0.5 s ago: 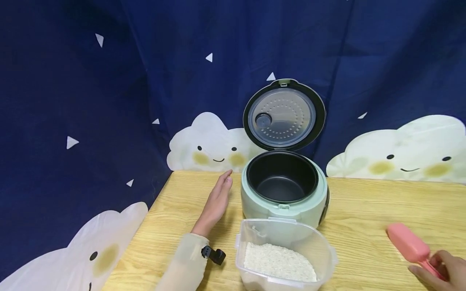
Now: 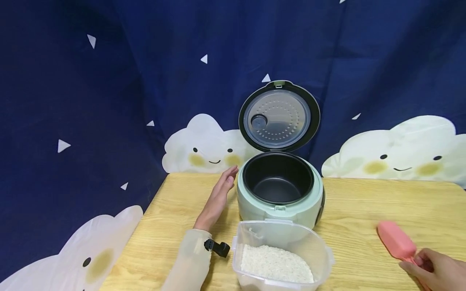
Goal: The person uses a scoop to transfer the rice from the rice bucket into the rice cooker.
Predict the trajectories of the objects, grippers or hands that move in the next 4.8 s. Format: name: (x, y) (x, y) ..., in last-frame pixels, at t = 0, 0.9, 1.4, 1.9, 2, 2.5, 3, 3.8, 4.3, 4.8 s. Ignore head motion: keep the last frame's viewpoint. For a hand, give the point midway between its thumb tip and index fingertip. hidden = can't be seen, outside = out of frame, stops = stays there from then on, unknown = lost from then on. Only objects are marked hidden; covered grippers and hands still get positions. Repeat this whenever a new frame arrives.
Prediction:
pink plastic scoop: hidden (375, 238) (373, 238) (372, 247) (372, 247) (363, 249) (368, 244) (320, 226) (300, 238) (284, 246)
left hand: (236, 171) (245, 165) stops

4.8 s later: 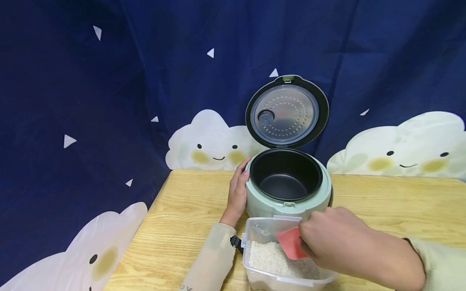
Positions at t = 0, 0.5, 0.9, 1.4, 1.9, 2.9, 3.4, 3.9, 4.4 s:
pink plastic scoop: (293, 243) (292, 255) (293, 264) hidden hidden hidden (287, 270) (283, 264) (283, 263)
right hand: (312, 244) (307, 252) (301, 254) (296, 256) (298, 259) (291, 260) stops

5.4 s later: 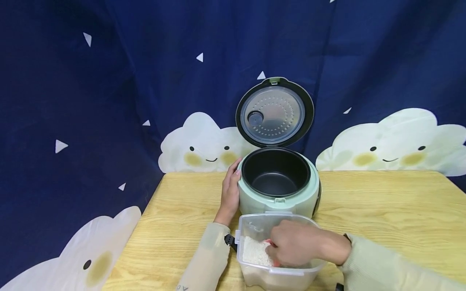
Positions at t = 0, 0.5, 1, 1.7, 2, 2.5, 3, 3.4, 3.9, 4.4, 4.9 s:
pink plastic scoop: (271, 254) (269, 253) (266, 252) (266, 250) (265, 247) (269, 241) (276, 232) (284, 229) (290, 206) (290, 178) (289, 165)
right hand: (277, 255) (281, 252) (281, 251) (287, 254) (287, 248) (291, 241) (300, 235) (308, 231) (313, 210) (313, 183) (307, 172)

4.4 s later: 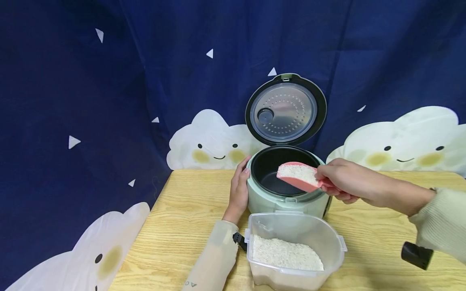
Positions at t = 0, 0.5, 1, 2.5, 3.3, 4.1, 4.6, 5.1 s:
pink plastic scoop: (301, 177) (300, 164) (300, 161) (304, 155) (302, 150) (299, 163) (289, 187) (288, 218)
right hand: (325, 183) (319, 171) (316, 171) (319, 161) (321, 159) (318, 173) (311, 197) (310, 225)

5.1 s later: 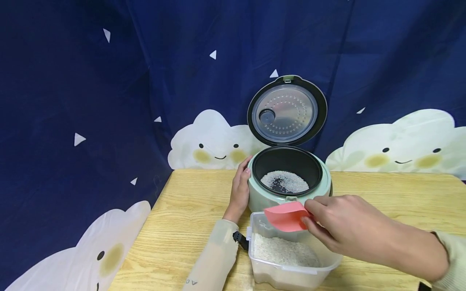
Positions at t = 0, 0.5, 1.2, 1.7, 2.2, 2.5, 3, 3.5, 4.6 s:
pink plastic scoop: (290, 217) (292, 230) (293, 239) (294, 251) (292, 257) (291, 256) (288, 251) hidden (291, 260)
right hand: (311, 223) (312, 230) (313, 239) (305, 247) (303, 250) (298, 249) (298, 247) (296, 247) (298, 254)

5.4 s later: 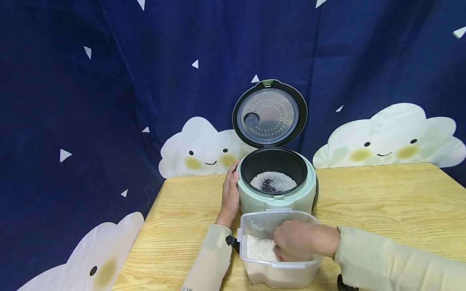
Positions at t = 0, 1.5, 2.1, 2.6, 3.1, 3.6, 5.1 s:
pink plastic scoop: (277, 254) (276, 251) (276, 251) (274, 250) (272, 249) stops

